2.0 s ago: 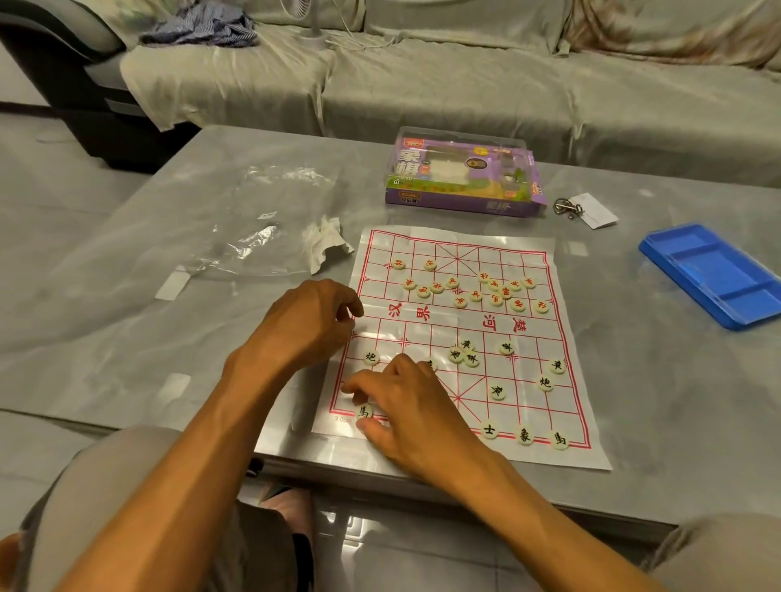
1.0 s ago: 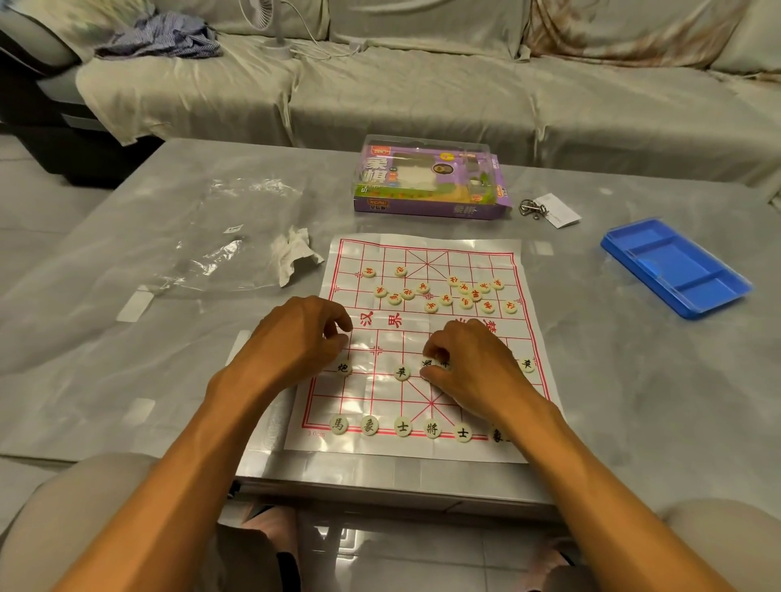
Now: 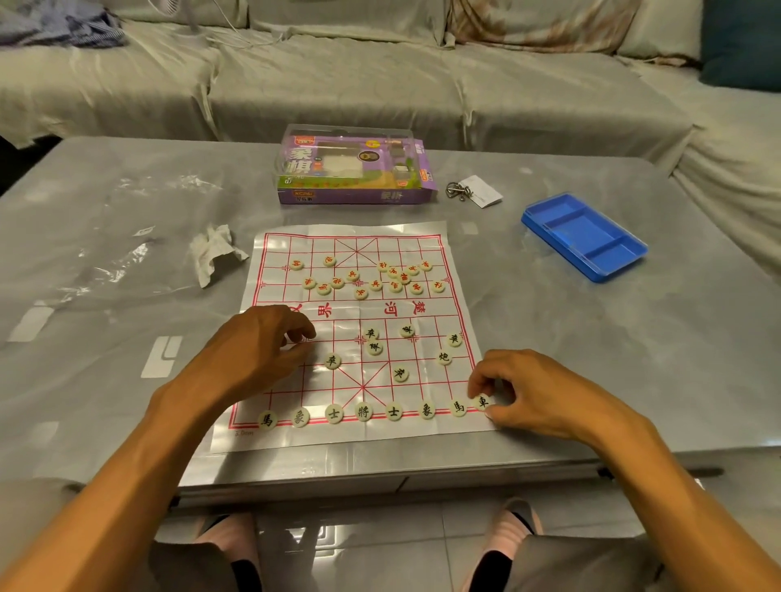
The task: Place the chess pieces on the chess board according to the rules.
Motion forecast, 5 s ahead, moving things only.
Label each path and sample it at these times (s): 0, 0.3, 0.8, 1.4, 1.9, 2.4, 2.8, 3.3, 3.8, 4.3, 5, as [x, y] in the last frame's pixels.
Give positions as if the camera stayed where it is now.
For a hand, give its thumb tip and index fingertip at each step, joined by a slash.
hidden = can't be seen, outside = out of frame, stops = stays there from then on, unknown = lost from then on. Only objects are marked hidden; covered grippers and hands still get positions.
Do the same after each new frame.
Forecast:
black chariot piece: [408, 331] [408, 331] [408, 331] [387, 330] [226, 430] [233, 425] stops
black soldier piece: [400, 373] [400, 373] [400, 373] [400, 373] [400, 373] [400, 373] [400, 373] [399, 369] [391, 360] [361, 342] [327, 341]
black soldier piece: [333, 361] [333, 361] [333, 361] [333, 361] [333, 361] [333, 361] [333, 361] [333, 361] [333, 361] [333, 361] [244, 328]
left hand: [316, 340]/[316, 329] [318, 340]/[321, 327] [312, 336]/[321, 324] [266, 324]/[277, 313] [235, 309]/[255, 302] [253, 311]/[265, 303] [294, 334]/[303, 323] [292, 335]/[304, 321] [269, 376]/[277, 346] [297, 356]/[297, 332] [254, 333]/[255, 316]
right hand: [477, 413]/[469, 394] [470, 400]/[465, 374] [426, 325]/[413, 305] [367, 336]/[363, 316] [213, 464]/[213, 410] [211, 450]/[226, 401] [406, 339]/[406, 330] [388, 379]/[389, 362] [378, 367]/[369, 346] [353, 347]/[343, 323] [317, 345]/[308, 321]

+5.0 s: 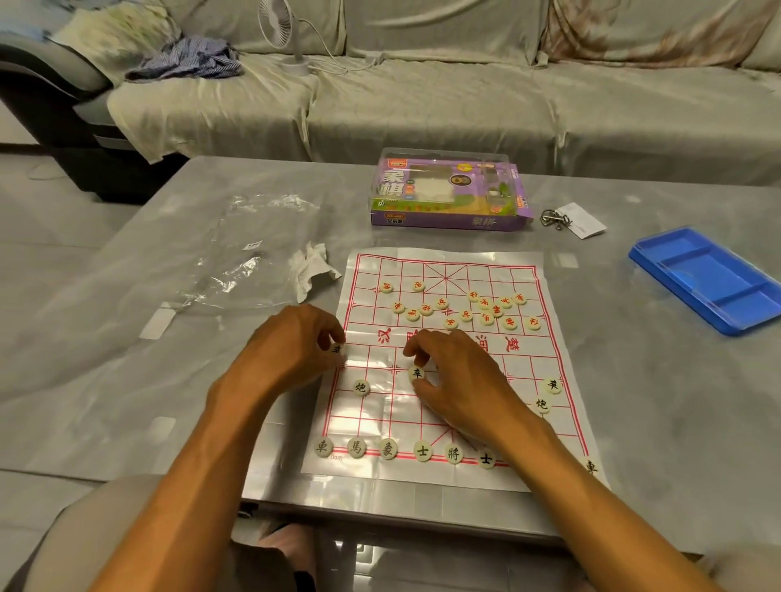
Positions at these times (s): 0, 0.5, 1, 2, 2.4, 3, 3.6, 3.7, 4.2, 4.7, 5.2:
black soldier piece: [417, 372] [397, 371] [393, 368] hidden hidden hidden hidden hidden hidden hidden hidden
black soldier piece: [462, 385] [462, 385] [462, 385] [462, 385] [462, 385] [462, 385] [462, 385] [462, 385] [474, 396] [514, 374] [508, 377]
left hand: [347, 355]/[348, 337] [347, 368]/[349, 349] [352, 370]/[349, 350] [450, 377]/[454, 353] [435, 369]/[438, 345] [428, 358]/[433, 336] [432, 356]/[435, 334] [434, 359]/[437, 335] [439, 366]/[442, 343] stops
right hand: [407, 375]/[399, 349] [391, 372]/[386, 350] [386, 370]/[383, 344] [476, 365]/[461, 345] [465, 367]/[446, 352] [455, 365]/[442, 355] [465, 382]/[460, 362] [463, 394]/[457, 373] [466, 400]/[459, 378] [499, 379]/[509, 368] [540, 363]/[547, 349]

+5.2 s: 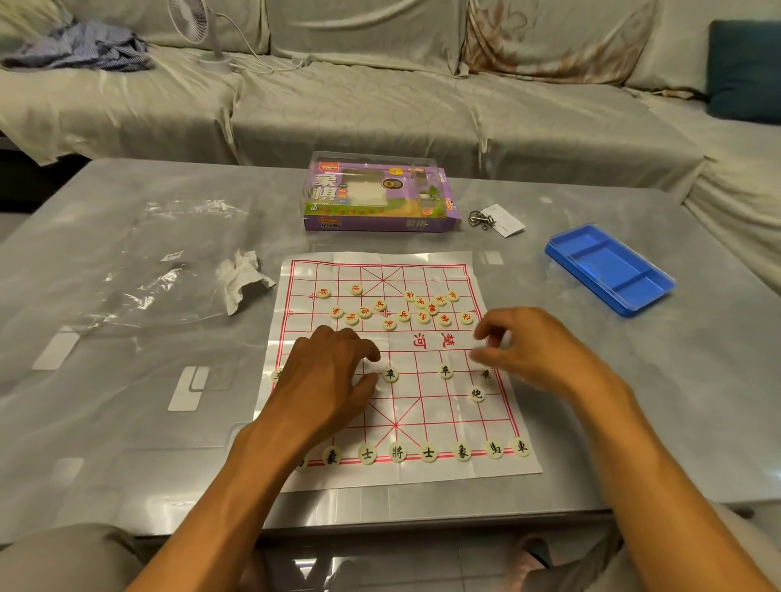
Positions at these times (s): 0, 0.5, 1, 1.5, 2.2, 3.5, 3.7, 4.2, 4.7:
red general piece: [322, 293] [322, 293] [322, 293] [322, 293] [322, 293] [331, 298] [353, 293] [392, 285] [378, 289]
left hand: [382, 366]/[382, 345] [379, 365]/[378, 345] [309, 333]/[326, 316] [302, 409]/[316, 385] [319, 402]/[318, 380] [296, 341]/[318, 340] [297, 337]/[318, 337] [300, 338]/[316, 340] [313, 326]/[323, 324]
right hand: [473, 356]/[479, 342] [483, 376]/[483, 364] [478, 358]/[473, 344] [463, 364]/[456, 351] [464, 364]/[457, 352] [320, 300]/[309, 284] [345, 295]/[338, 290] [374, 288]/[381, 279] [377, 290]/[371, 279]

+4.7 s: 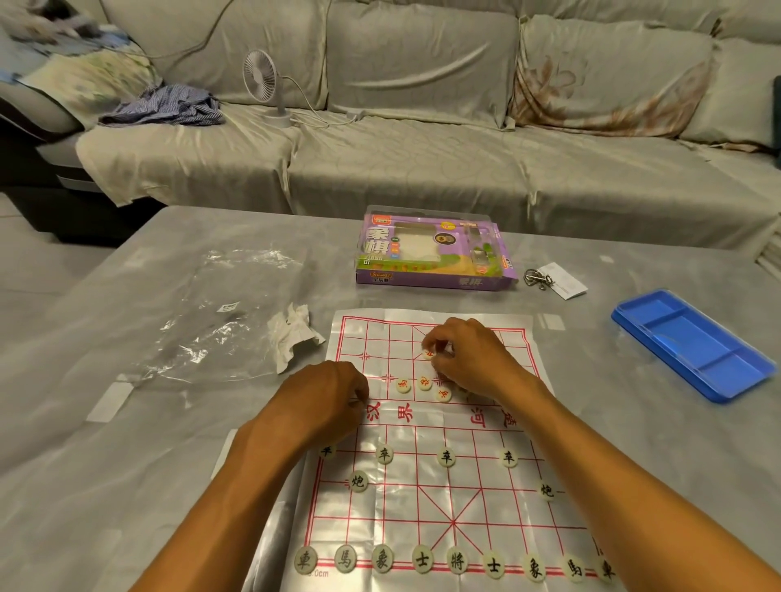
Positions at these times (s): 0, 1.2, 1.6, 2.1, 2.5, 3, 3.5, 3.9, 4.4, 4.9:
red general piece: [431, 353] [436, 329] stops
red soldier piece: [464, 391] [464, 391] [464, 391] [464, 391] [463, 394] [368, 364] [342, 376] stops
left hand: [365, 395]/[374, 391] [369, 400]/[373, 395] [368, 400]/[373, 398] [368, 401]/[373, 396] [366, 403]/[369, 401] [339, 401]/[368, 397] [315, 388]/[338, 380] [313, 394]/[338, 391] [310, 397]/[338, 396] [316, 421]/[334, 399]
right hand: [430, 354]/[423, 340] [442, 323]/[441, 310] [473, 393]/[453, 373] [457, 401]/[452, 381] [458, 399]/[455, 381] [358, 364]/[365, 349] [332, 376]/[344, 362] [328, 376]/[340, 359] [509, 368]/[503, 362] [521, 403]/[517, 383]

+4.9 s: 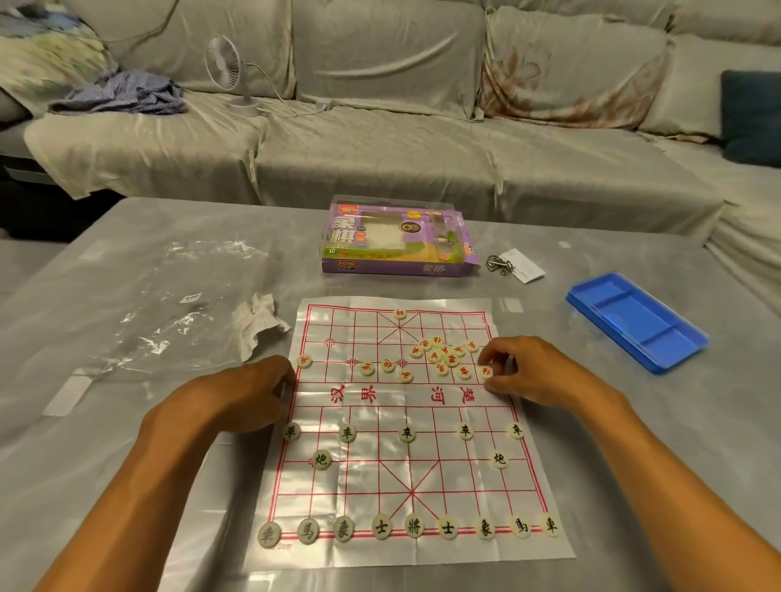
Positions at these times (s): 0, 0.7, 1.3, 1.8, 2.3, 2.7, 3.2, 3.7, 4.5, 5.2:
red advisor piece: [486, 372] [451, 333] [421, 312] stops
red advisor piece: [437, 342] [437, 342] [437, 342] [437, 342] [437, 342] [437, 342] [437, 342] [437, 342] [440, 342] [423, 315]
left hand: [280, 405]/[299, 384] [281, 389]/[298, 376] [296, 384]/[306, 366] [288, 381]/[298, 376] [286, 379]/[299, 375] [287, 379]/[299, 378] [289, 379]/[299, 377] [289, 381]/[298, 378] [292, 379]/[301, 375] [300, 376]/[300, 372]
right hand: [479, 380]/[475, 362] [443, 338]/[442, 321] [418, 315]/[416, 303] [434, 339]/[429, 326] [469, 369]/[452, 351] [474, 355]/[455, 342] [464, 350]/[451, 343] [448, 351]/[433, 340] [441, 336]/[436, 335] [413, 324]/[416, 306]

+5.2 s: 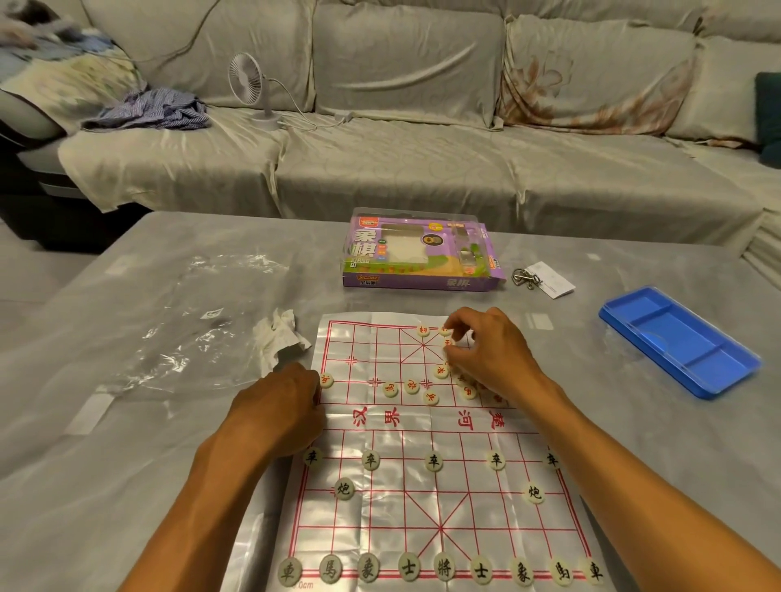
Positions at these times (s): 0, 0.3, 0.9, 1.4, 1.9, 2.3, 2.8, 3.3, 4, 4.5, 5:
red advisor piece: [448, 333] [399, 328] stops
red chariot piece: hidden [501, 368] [500, 367] [499, 366] [526, 368] [516, 339] [508, 329] stops
red soldier piece: hidden hidden hidden [488, 371] [488, 371] [488, 371] [488, 371] [488, 371] [488, 375] [496, 371] [528, 376]
left hand: [321, 398]/[321, 393] [325, 394]/[323, 386] [323, 398]/[316, 395] [365, 384]/[369, 377] [366, 392]/[372, 383] [364, 405]/[369, 398] stops
right hand: [437, 343]/[440, 323] [392, 326]/[395, 301] [437, 319]/[439, 303] [497, 368]/[490, 348] [518, 373]/[518, 357] [509, 342]/[510, 331] [503, 330]/[504, 320] [501, 367]/[494, 355] [486, 372]/[479, 358] [488, 373]/[488, 356] [526, 382]/[520, 367]

